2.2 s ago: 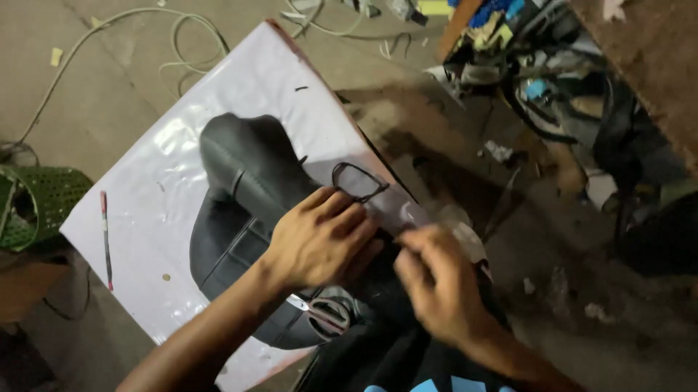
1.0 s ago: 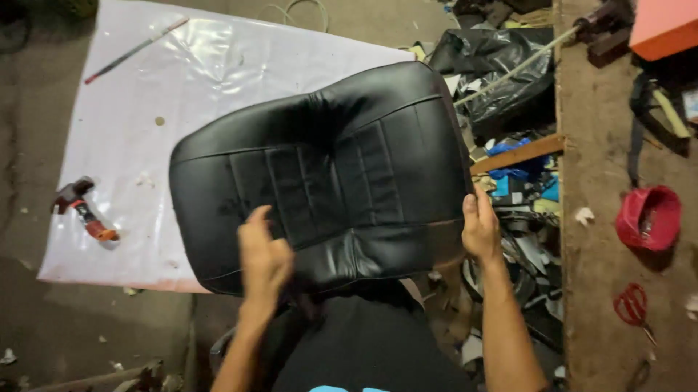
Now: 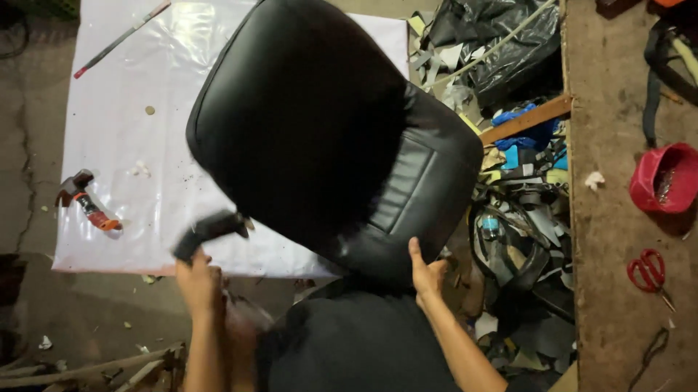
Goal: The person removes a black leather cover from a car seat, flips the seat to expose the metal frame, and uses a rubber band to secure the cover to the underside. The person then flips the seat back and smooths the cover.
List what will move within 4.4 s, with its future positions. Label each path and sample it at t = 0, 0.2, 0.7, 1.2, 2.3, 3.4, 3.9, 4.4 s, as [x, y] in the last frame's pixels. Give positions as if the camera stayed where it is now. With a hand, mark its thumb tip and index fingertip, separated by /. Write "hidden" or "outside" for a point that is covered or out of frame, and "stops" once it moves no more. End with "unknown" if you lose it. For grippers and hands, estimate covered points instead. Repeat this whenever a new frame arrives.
black leather seat with metal shell: [333, 147] [344, 151] [352, 156] [352, 152] [364, 162] [368, 159] [364, 159] [360, 162]
large brown-handled scissors: [242, 314] [238, 266] [229, 225] stops
left hand: [202, 252]/[204, 254] [208, 220]/[203, 211] [271, 217]/[255, 212] [293, 245]/[280, 246] [257, 242]/[241, 233] [273, 200]/[256, 195] [388, 215]/[387, 206] [413, 223]/[414, 192]
right hand: [414, 240]/[436, 260] [382, 262]/[389, 274] [337, 299]/[342, 308] [435, 221]/[451, 222] [429, 253]/[458, 249] [286, 205]/[298, 192] [432, 202]/[462, 190] [425, 191]/[457, 186]

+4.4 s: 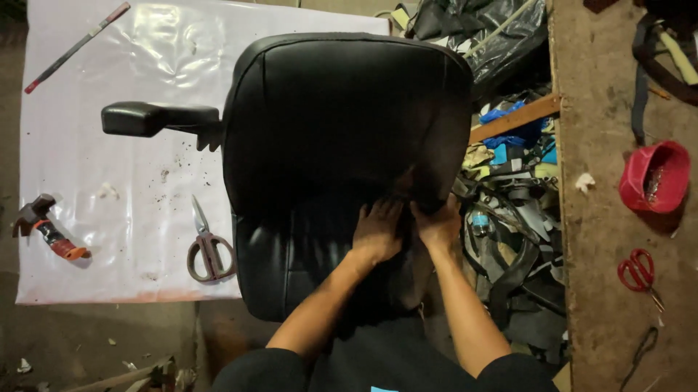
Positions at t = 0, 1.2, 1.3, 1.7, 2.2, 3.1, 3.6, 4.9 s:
black leather seat with metal shell: [344, 174] [351, 168] [351, 169] [351, 170] [352, 169] [353, 183] [353, 190] [338, 153]
left hand: [401, 239]/[401, 204] [405, 226]/[403, 196] [402, 230]/[403, 196] [398, 229]/[395, 194] [326, 235]/[307, 202] [286, 315]/[243, 300] [250, 299]/[254, 288] [251, 253]/[240, 230]
right hand: [412, 203]/[445, 195] [416, 207]/[433, 208] [412, 210]/[435, 209] [409, 212]/[447, 199] [428, 217]/[431, 201] [414, 285]/[425, 287] [438, 287]/[430, 292] [463, 219]/[480, 158]

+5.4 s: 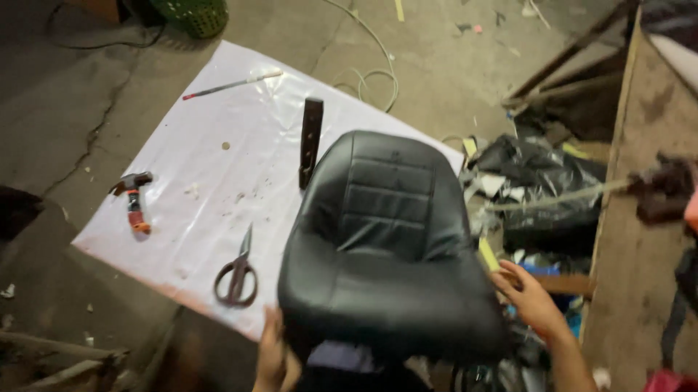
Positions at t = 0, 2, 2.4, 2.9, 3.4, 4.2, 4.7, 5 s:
black leather seat with metal shell: [390, 245] [316, 187] [386, 214] [387, 237] [372, 223] [361, 226] [365, 221] [365, 221]
black looped rubber cord: hidden hidden hidden hidden hidden [297, 327] [287, 314] [307, 313]
right hand: [496, 275]/[496, 261] [407, 31]/[397, 26] [474, 91]/[455, 105] [484, 238]/[455, 235] [464, 220]/[434, 224] [354, 351]/[365, 327] [330, 342]/[339, 342] [306, 320]/[311, 327]

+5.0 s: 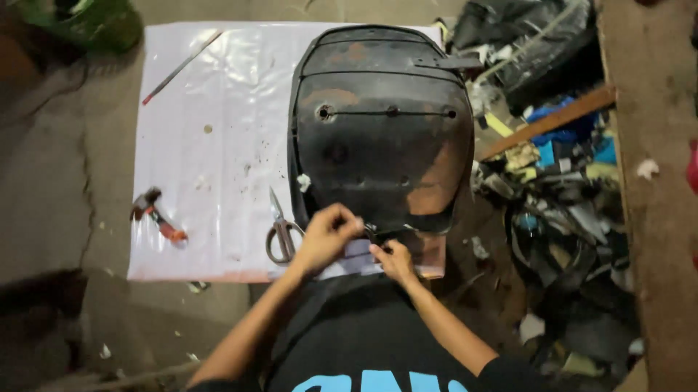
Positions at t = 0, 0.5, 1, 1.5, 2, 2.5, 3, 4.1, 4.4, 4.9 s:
black leather seat with metal shell: [382, 131] [382, 131] [382, 131] [380, 135] [379, 131] [381, 126] [383, 125] [362, 122] [360, 119] [349, 124]
black looped rubber cord: [369, 236] [349, 236] [328, 187] [284, 176] [283, 175] [275, 174] [275, 173] [266, 184] stops
left hand: [361, 227]/[357, 227] [320, 239]/[319, 245] [311, 169]/[311, 179] [323, 207]/[336, 205] [302, 203]/[306, 202] [303, 204]/[281, 216] [287, 210]/[275, 216] [195, 234]/[181, 226] [251, 224]/[246, 220] [188, 207]/[188, 203]
right hand: [370, 245]/[378, 249] [419, 269]/[418, 270] [464, 247]/[468, 245] [410, 222]/[405, 224] [459, 182]/[461, 197] [478, 194]/[473, 203] [489, 178]/[486, 189] [301, 199]/[306, 188] [293, 201]/[302, 187] [273, 247]/[276, 234]

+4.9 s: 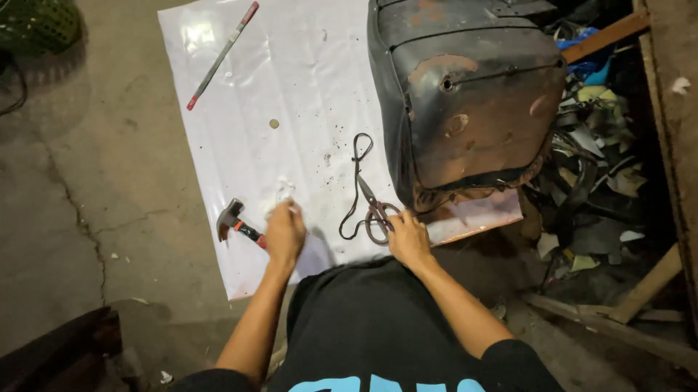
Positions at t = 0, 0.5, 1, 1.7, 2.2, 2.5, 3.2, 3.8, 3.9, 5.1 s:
large brown-handled scissors: [378, 213] [372, 200] [345, 215] [372, 222] [356, 221] [328, 229] [331, 225] [355, 187] [356, 186] [401, 203]
black looped rubber cord: [357, 176] [357, 176] [363, 158] [361, 159] stops
left hand: [300, 213]/[297, 209] [386, 236]/[388, 230] [354, 239]/[337, 227] [394, 239]/[398, 219] [378, 234]/[371, 220] [336, 238]/[323, 229] [357, 209]/[354, 198] [401, 169]/[404, 161] [402, 168]/[406, 162] [431, 182]/[424, 171]
right hand: [391, 231]/[390, 218] [388, 210]/[386, 199] [430, 163]/[425, 154] [404, 180]/[404, 171] [402, 188]/[404, 182] [415, 174]/[422, 165] [415, 165]/[418, 156] [415, 166]/[417, 154] [414, 166]/[416, 153] [419, 158]/[410, 166]

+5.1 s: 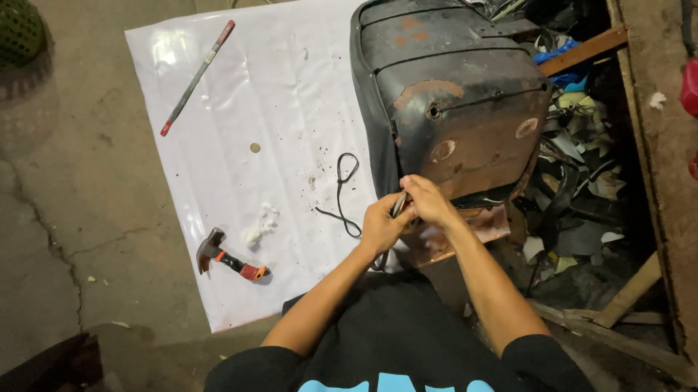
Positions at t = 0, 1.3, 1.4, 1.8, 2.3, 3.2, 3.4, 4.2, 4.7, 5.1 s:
large brown-handled scissors: [388, 225] [346, 208] [346, 208] [342, 209] [343, 207] [343, 200] [345, 203] [344, 185] [333, 195] [303, 217]
left hand: [418, 208]/[411, 196] [381, 196]/[384, 190] [382, 195]/[385, 188] [391, 190]/[388, 188] [395, 186]/[388, 190] [397, 192]/[390, 189] [393, 184]/[391, 190] [390, 184]/[399, 175] [376, 197]/[379, 188] [342, 210]/[346, 185]
right hand: [405, 181]/[397, 188] [403, 184]/[401, 178] [403, 184]/[400, 179] [400, 185]/[400, 174] [405, 181]/[399, 175] [405, 184]/[400, 177] [406, 186]/[397, 180] [405, 180]/[397, 179] [397, 188]/[390, 182] [424, 182]/[425, 179]

